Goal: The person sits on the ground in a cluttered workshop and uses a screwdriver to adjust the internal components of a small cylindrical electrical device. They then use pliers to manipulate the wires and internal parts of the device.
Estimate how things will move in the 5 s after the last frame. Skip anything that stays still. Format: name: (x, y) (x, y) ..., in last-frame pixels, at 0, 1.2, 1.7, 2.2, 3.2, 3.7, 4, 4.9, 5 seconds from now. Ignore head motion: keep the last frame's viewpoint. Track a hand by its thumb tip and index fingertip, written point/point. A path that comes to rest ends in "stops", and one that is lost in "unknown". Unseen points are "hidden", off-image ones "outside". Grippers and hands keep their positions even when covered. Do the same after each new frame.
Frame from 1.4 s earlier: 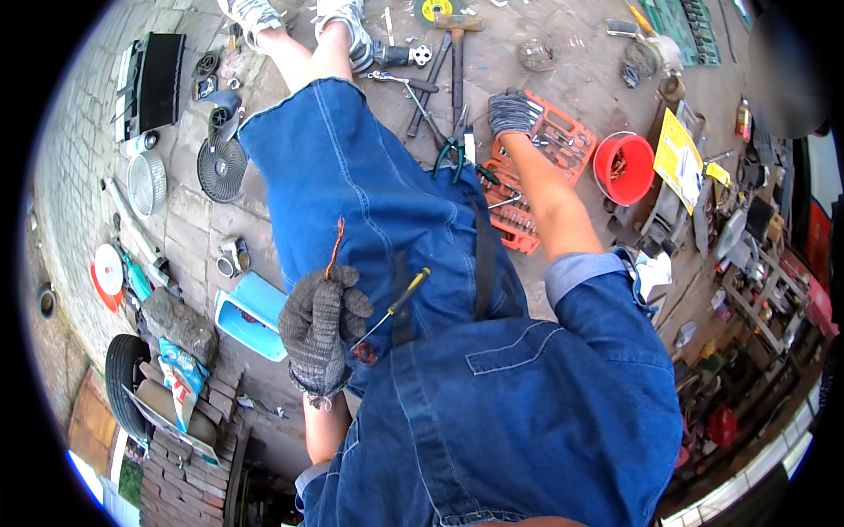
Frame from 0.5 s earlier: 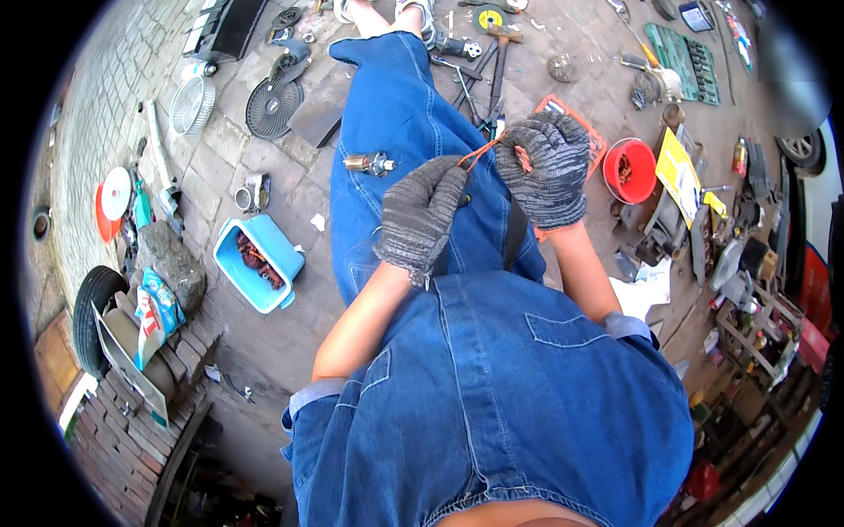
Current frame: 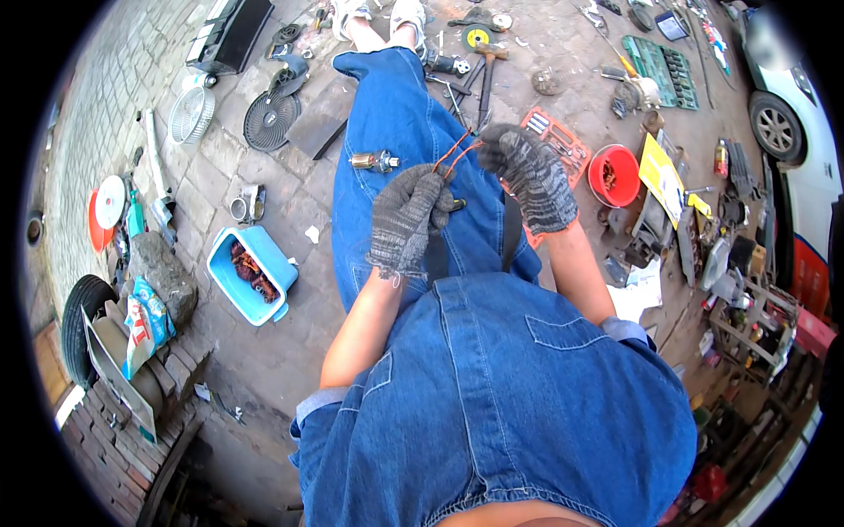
bent length of copper wire: (459, 149) (456, 160) (453, 169) (440, 163) (456, 147) (451, 144) (455, 145) stops
left hand: (437, 173)/(446, 176) (428, 178)/(434, 180) (425, 189)/(433, 189) (417, 183)/(428, 191) (437, 180)/(453, 187) (431, 175)/(449, 179) (434, 182)/(451, 185) (441, 178)/(455, 184) (442, 177)/(450, 181)
right hand: (504, 142)/(489, 133) (476, 162)/(475, 149) (472, 172)/(468, 157) (473, 158)/(457, 138) (460, 154)/(452, 129) (468, 140)/(465, 126) (477, 139)/(472, 128) (524, 118)/(523, 99) (511, 127)/(510, 103)

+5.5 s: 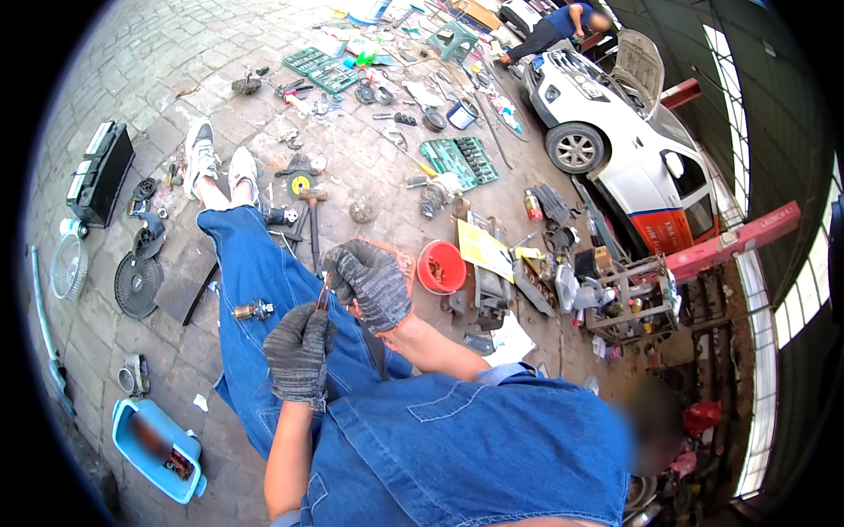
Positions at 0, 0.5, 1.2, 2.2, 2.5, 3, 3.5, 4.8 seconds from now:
bent length of copper wire: (323, 292) (310, 279) (317, 272) hidden hidden hidden hidden hidden
small cylindrical motor armature: (252, 311) (252, 311) (252, 311) (252, 311) (252, 311) (252, 311) (252, 311) (252, 340)
left hand: (320, 312)/(320, 308) (302, 304)/(310, 303) (313, 303)/(320, 306) (263, 349)/(269, 348) (252, 357)/(257, 355) (221, 350)/(227, 352) (236, 390)/(237, 389) (259, 357)/(238, 333)
right hand: (339, 254)/(331, 264) (340, 240)/(336, 223) (314, 293)/(306, 285) (353, 275)/(356, 280) (336, 260)/(348, 264) (353, 317)/(357, 324) (353, 264)/(352, 259) (271, 364)/(254, 322)

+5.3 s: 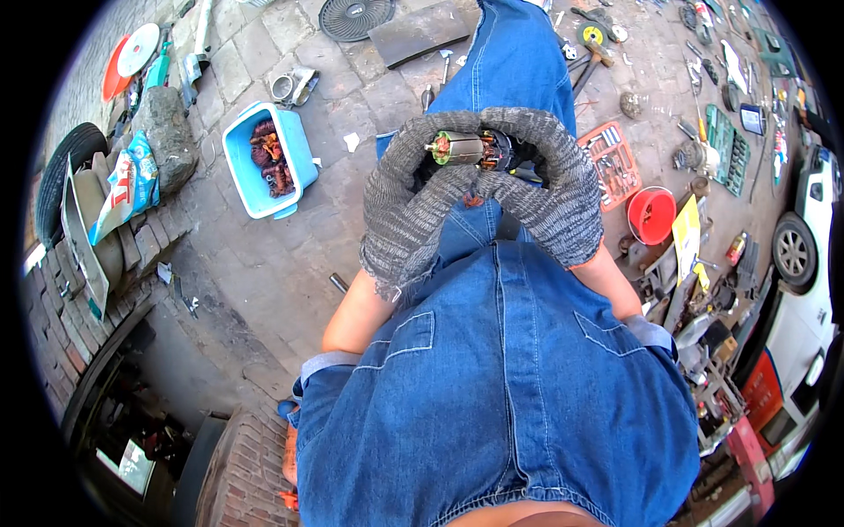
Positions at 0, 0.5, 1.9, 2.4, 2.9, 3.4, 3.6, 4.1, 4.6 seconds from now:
small cylindrical motor armature: (468, 149) (465, 150) (366, 143) (403, 133) (433, 132) (435, 123) (426, 118) (445, 113) (414, 114)
bent screwdriver with black and yellow handle: (525, 173) (525, 173) (513, 172) (541, 178) (511, 198) (504, 193) (498, 188) (484, 171) (486, 177)
left hand: (472, 168)/(461, 126) (472, 171)/(458, 129) (304, 126)/(378, 109) (303, 115)/(418, 87) (325, 110)/(444, 82) (344, 94)/(449, 83) (346, 97)/(432, 80) (354, 107)/(451, 81) (320, 122)/(419, 75)
right hand: (480, 189)/(492, 122) (475, 184)/(483, 126) (523, 181)/(525, 169) (536, 195)/(552, 172) (514, 215)/(507, 184) (505, 213)/(501, 180) (502, 208)/(496, 177) (496, 186)/(475, 174) (500, 202)/(493, 170)

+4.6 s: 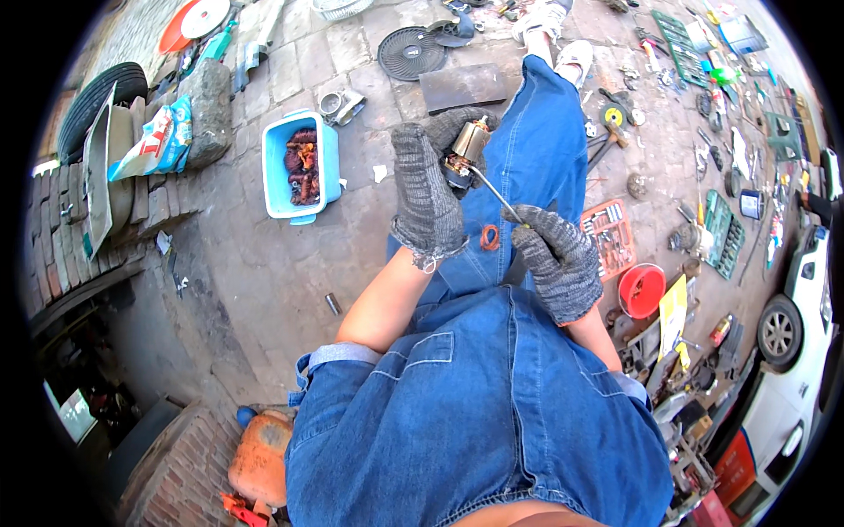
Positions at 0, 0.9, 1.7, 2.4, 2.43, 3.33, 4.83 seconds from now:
small cylindrical motor armature: (466, 150) (477, 157) (472, 135) (458, 134) (458, 134) (470, 156) (456, 151)
bent screwdriver with black and yellow handle: (512, 213) (514, 217) (508, 193) (535, 193) (533, 196) (523, 214) (521, 227)
left hand: (399, 131)/(475, 120) (435, 152)/(482, 124) (416, 114)/(477, 101) (488, 173)/(455, 104) (489, 174)/(455, 105) (494, 201)/(468, 122) (433, 178)/(470, 125)
right hand: (517, 240)/(515, 212) (516, 241)/(518, 215) (517, 210)/(494, 206) (544, 204)/(524, 196) (542, 208)/(523, 199) (530, 234)/(524, 215) (517, 248)/(520, 219)

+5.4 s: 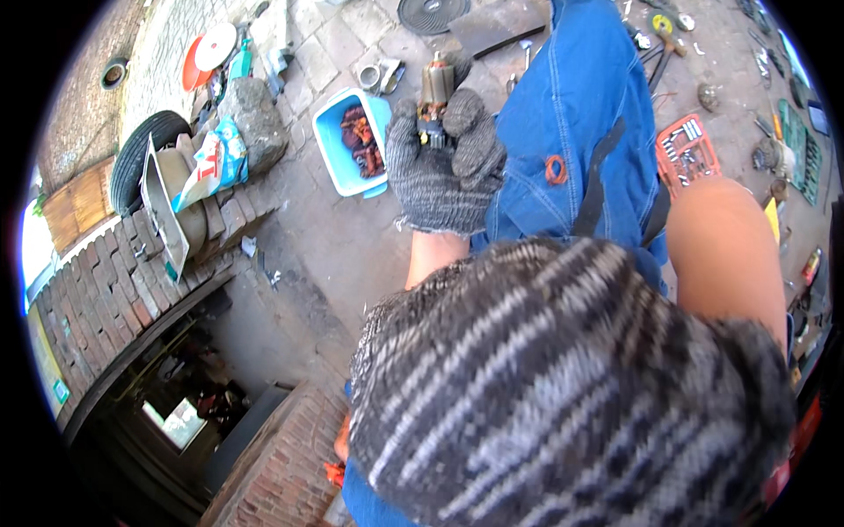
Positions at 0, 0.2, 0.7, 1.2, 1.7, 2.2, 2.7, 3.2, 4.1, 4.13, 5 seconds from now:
small cylindrical motor armature: (435, 95) (446, 89) (449, 93) (462, 95) (502, 80) (498, 80) (473, 60) (485, 52) (465, 82) (464, 86) (490, 87)
bent screwdriver with black and yellow handle: (529, 175) (511, 185) (462, 212) (566, 154) (587, 151) (570, 143) (553, 120) (544, 128) hidden hidden (563, 154)
left hand: (398, 99)/(461, 59) (397, 99)/(462, 63) (410, 83)/(477, 61) (402, 89)/(477, 71) (438, 72)/(521, 67) (441, 71)/(499, 74) (433, 56)/(475, 49) (491, 57)/(500, 45) (502, 81)/(484, 66) (503, 83)/(483, 68) (532, 99)/(514, 74)
right hand: (471, 250)/(434, 223) (456, 266)/(418, 243) (500, 222)/(474, 182) (573, 181)/(567, 150) (596, 174)/(586, 147) (583, 171)/(572, 143) (570, 149)/(563, 121) (563, 157)/(553, 131) (546, 175)/(535, 157) (546, 177)/(534, 160) (557, 179)/(550, 164)

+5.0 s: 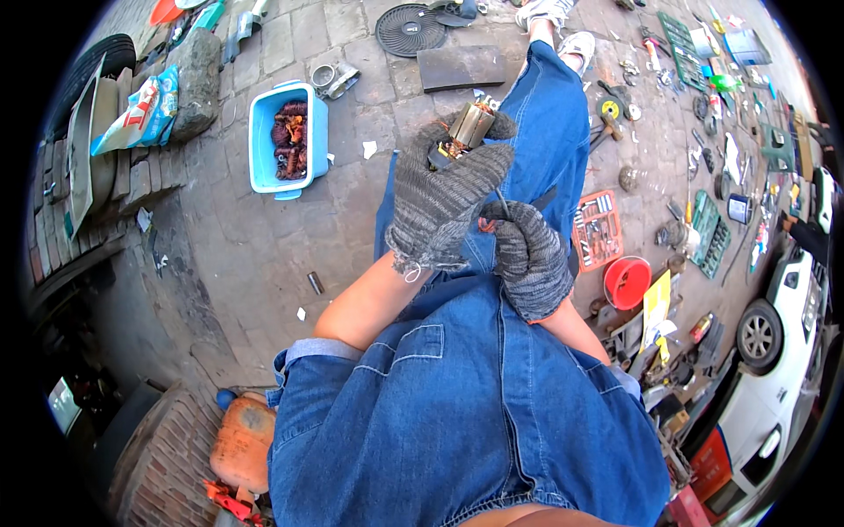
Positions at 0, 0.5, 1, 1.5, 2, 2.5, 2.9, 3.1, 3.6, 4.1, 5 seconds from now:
small cylindrical motor armature: (467, 133) (472, 140) (477, 135) (489, 142) (496, 144) (492, 143) (492, 143) (488, 147) (503, 152) (487, 151) (485, 157)
bent screwdriver with black and yellow handle: (505, 208) (509, 212) (519, 209) (529, 221) (512, 179) (536, 223) (528, 219) (524, 221) (547, 218) (538, 227) (531, 222)
left hand: (504, 156)/(492, 127) (509, 168)/(503, 141) (525, 169)/(512, 136) (545, 196)/(525, 147) (541, 202)/(525, 140) (529, 187)/(521, 145) (529, 181)/(515, 153) (525, 183)/(519, 170) (517, 175)/(540, 177) (412, 123)/(550, 165) (434, 124)/(519, 165)
right hand: (495, 230)/(490, 214) (499, 245)/(493, 224) (505, 237)/(507, 213) (517, 247)/(518, 218) (526, 251)/(520, 223) (526, 248)/(522, 218) (518, 244)/(515, 216) (515, 245)/(514, 216) (533, 237)/(530, 213) (531, 247)/(523, 220) (532, 241)/(514, 221)

